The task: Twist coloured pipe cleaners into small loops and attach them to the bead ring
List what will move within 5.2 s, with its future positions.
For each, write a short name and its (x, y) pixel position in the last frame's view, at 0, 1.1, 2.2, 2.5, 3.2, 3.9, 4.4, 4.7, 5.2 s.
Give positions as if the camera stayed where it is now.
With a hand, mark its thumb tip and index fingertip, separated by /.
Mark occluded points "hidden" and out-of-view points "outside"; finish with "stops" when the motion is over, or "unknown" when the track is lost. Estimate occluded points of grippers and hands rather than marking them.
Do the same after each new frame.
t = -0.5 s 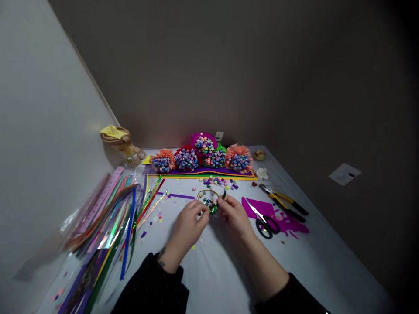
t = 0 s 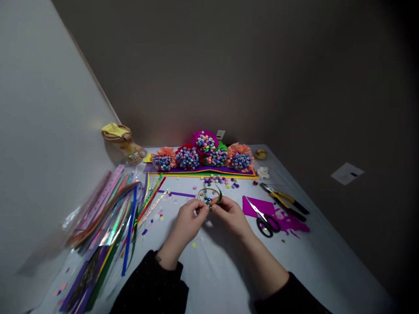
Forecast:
right hand: (212, 206)/(211, 205) (211, 207)/(212, 209) (211, 208)/(212, 208) (211, 208)/(213, 211) (212, 207)/(214, 210) stops

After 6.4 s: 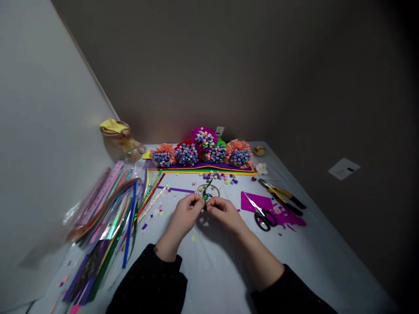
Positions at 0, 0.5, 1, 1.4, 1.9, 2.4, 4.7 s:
shiny green ribbon strip: (205, 193) (205, 194) (206, 193) (206, 192) (206, 192) (211, 191) (189, 184)
left hand: (204, 201)/(203, 207) (203, 200)/(203, 206) (203, 204)/(205, 207) (203, 202)/(204, 207) (203, 201)/(204, 206) (206, 202)/(206, 206) (187, 191)/(190, 194)
right hand: (207, 209)/(209, 211) (206, 207)/(209, 211) (209, 203)/(211, 207) (208, 204)/(210, 207) (208, 205)/(210, 207) (211, 201)/(215, 206) unknown

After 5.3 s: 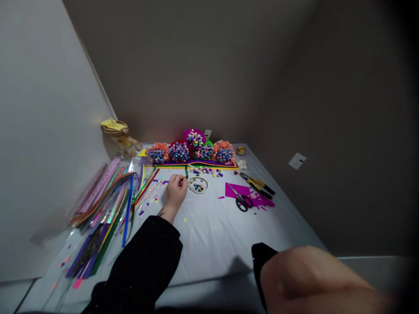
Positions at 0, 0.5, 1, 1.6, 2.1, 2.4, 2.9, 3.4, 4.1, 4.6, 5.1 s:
shiny green ribbon strip: (187, 174) (185, 173) (194, 176) (194, 175) (192, 175) (189, 176) (190, 176) (193, 187) (199, 202) (203, 204) (205, 207)
left hand: (184, 180)/(186, 182) (182, 180)/(185, 181) (190, 185)/(193, 187) (194, 188)/(196, 190) (192, 187)/(194, 183) (194, 187)/(195, 188) (193, 187)/(194, 189) (194, 188)/(196, 186) (196, 189)/(196, 194) stops

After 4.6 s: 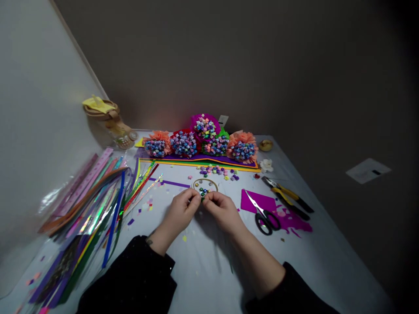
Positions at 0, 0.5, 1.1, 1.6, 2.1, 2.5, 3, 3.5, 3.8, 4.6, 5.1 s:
shiny green ribbon strip: (209, 222) (211, 226) (216, 228) (217, 203) (206, 185) (197, 191) (197, 193) (197, 193) (198, 194) (210, 229) (210, 213)

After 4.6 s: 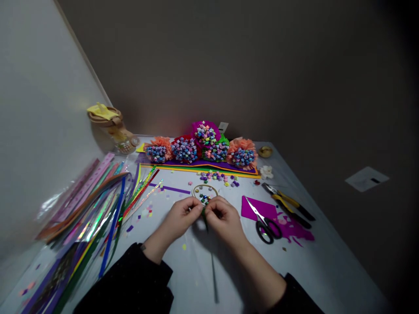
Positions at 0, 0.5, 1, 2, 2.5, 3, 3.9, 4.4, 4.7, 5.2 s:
shiny green ribbon strip: (210, 237) (210, 221) (210, 217) (205, 205) (203, 207) (190, 196) (191, 197) (195, 198) (194, 199) (212, 239)
right hand: (208, 210)/(208, 216) (205, 209)/(207, 216) (208, 210)/(209, 216) (209, 208)/(207, 211) (207, 209)/(206, 213) (207, 211)/(204, 206) (209, 208)/(206, 209) (211, 207)/(210, 213) (210, 209)/(209, 215) (208, 210)/(207, 216)

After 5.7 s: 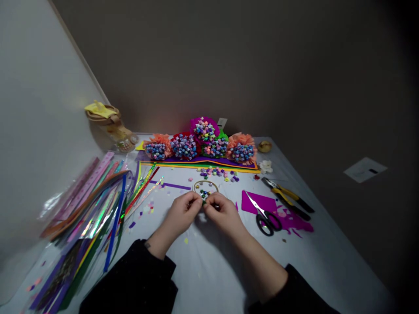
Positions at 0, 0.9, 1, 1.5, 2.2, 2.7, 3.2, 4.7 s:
shiny green ribbon strip: (204, 202) (205, 201) (216, 202) (198, 186) (189, 193) (189, 191) (191, 194) (204, 201)
right hand: (207, 206)/(208, 211) (208, 203)/(209, 206) (210, 201)/(211, 202) (210, 203)/(209, 206) (207, 206)/(204, 202) (208, 205)/(205, 202) (210, 205)/(209, 208) (207, 203)/(206, 207)

